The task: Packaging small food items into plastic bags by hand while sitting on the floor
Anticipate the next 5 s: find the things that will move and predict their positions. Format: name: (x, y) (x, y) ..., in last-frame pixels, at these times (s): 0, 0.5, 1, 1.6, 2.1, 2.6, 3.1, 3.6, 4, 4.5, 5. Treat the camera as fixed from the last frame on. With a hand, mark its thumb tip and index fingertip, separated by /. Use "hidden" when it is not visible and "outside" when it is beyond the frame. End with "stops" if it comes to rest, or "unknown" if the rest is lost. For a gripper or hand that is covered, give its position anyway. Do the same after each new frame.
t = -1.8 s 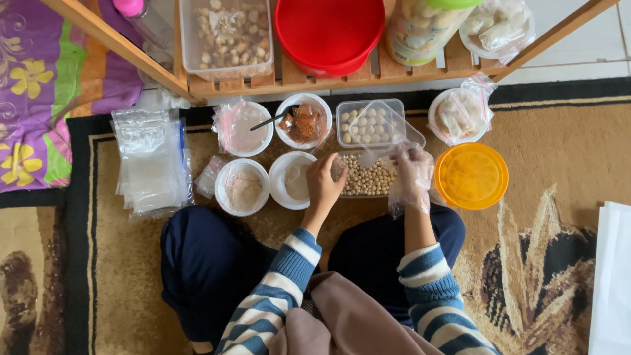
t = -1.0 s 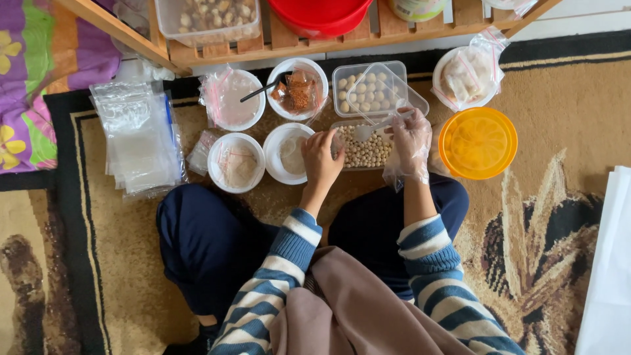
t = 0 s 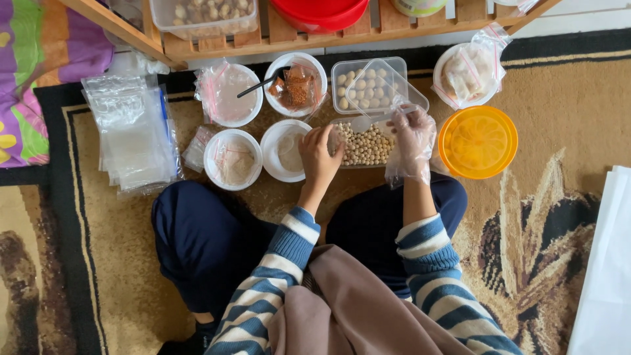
translucent white plastic spoon: (378, 118) (375, 124) (374, 120) (375, 125) (368, 127) (380, 121) (373, 123) (361, 130) (367, 125) (359, 132) (366, 125)
right hand: (393, 112)/(395, 109) (392, 114)/(391, 113) (389, 112)/(389, 109) (383, 117)/(384, 114) (376, 121)/(379, 113) (391, 116)/(406, 94) (396, 114)/(399, 104) (379, 119)/(379, 106) (389, 114)/(391, 102) (367, 128)/(368, 123) (379, 120)/(373, 113)

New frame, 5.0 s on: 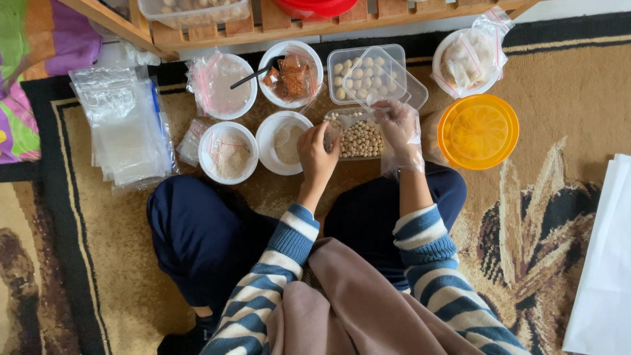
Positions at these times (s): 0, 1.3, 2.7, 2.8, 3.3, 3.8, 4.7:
small clear bag for round snacks: (331, 136) (313, 138) (328, 143) stops
left hand: (339, 140)/(328, 122) (323, 137)/(311, 122) (336, 147)/(325, 128) stops
right hand: (377, 111)/(371, 104) (396, 102)/(392, 101) (395, 105)/(390, 101) (397, 105)/(393, 102) (392, 107)/(387, 104) (393, 109)/(389, 107) (370, 116)/(373, 110)

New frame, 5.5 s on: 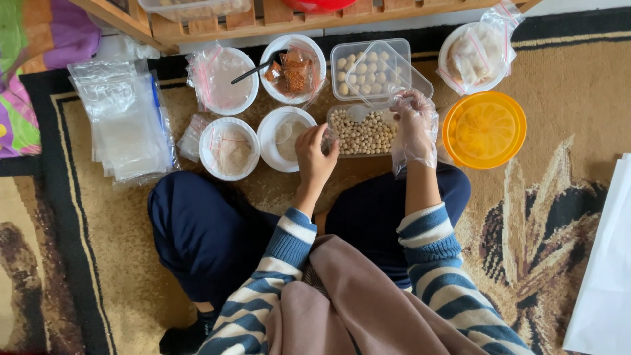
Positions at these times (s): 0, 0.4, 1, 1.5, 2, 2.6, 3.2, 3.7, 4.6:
translucent white plastic spoon: (375, 108) (374, 110) (366, 114) (365, 111) (374, 109) (360, 119) (371, 111) (369, 114) (363, 110)
right hand: (397, 103)/(394, 99) (395, 103)/(393, 101) (391, 104)/(391, 102) (391, 103)/(390, 99) (397, 102)/(393, 99) (386, 112)/(383, 107) (395, 99)/(389, 99) stops

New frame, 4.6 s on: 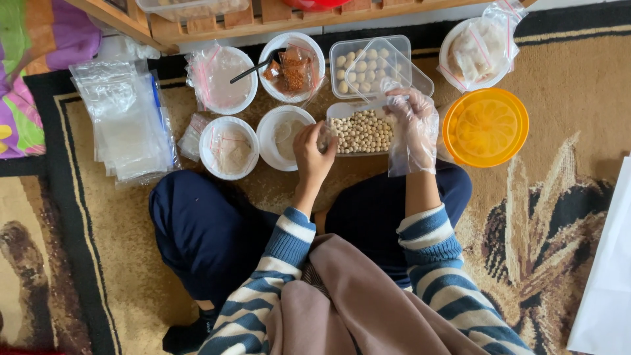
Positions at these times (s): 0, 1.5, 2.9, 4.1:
translucent white plastic spoon: (362, 107) (371, 111) (371, 110) (360, 131)
small clear bag for round snacks: (327, 138) (326, 138) (326, 137) (322, 155)
left hand: (335, 138)/(325, 123) (335, 139)/(323, 122) (335, 139)/(323, 121) (310, 140)/(326, 127)
right hand: (391, 97)/(387, 100) (394, 96)/(387, 99) (395, 96)/(389, 97) (352, 157)/(354, 136)

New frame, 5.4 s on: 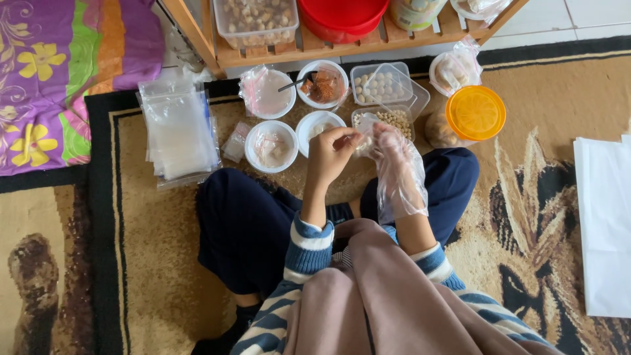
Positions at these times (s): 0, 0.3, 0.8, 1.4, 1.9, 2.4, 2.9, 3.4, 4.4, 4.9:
small clear bag for round snacks: (363, 143) (361, 153) (331, 156) (355, 145) (348, 147) (351, 150) (349, 150) (349, 149) (270, 139) (265, 137)
left hand: (361, 135)/(358, 132) (363, 142)/(361, 139) (329, 164)/(335, 156) (349, 150)/(351, 146) (342, 147)/(340, 146) (346, 152)/(346, 151) (338, 146)/(338, 146) (344, 151)/(344, 150) (286, 146)/(282, 137) (286, 140)/(285, 134)
right hand: (382, 137)/(375, 123) (359, 149)/(362, 143) (331, 156)/(331, 158) (350, 136)/(352, 144) (360, 148)/(357, 144) (357, 153)/(353, 151) (366, 147)/(369, 147) (353, 154)/(350, 148) (350, 102)/(350, 96) (340, 75)/(343, 77)

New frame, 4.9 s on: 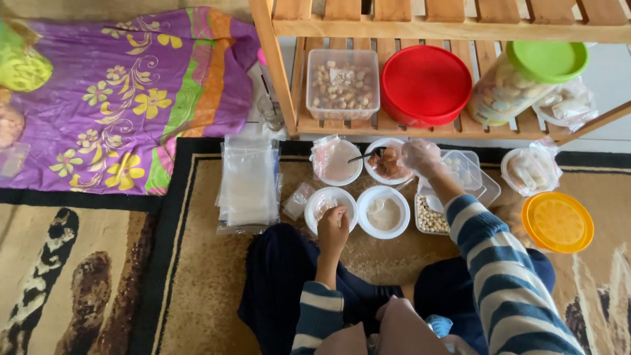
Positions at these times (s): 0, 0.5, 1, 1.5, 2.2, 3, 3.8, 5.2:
small sachet of chili powder: (393, 162) (402, 185) (427, 231) (422, 249) (410, 240) (400, 243) (403, 242) (413, 251)
left hand: (346, 215)/(346, 209) (377, 216)/(369, 200) (418, 228)/(412, 216) (415, 240)/(410, 232) (404, 236)/(397, 233) (402, 235)/(400, 229) (401, 236)/(403, 229) (408, 246)/(403, 250)
right hand: (405, 156)/(407, 158) (414, 174)/(399, 152) (462, 227)/(445, 179) (435, 253)/(429, 243) (429, 238)/(428, 223) (423, 232)/(390, 227) (413, 233)/(396, 226) (414, 248)/(414, 249)

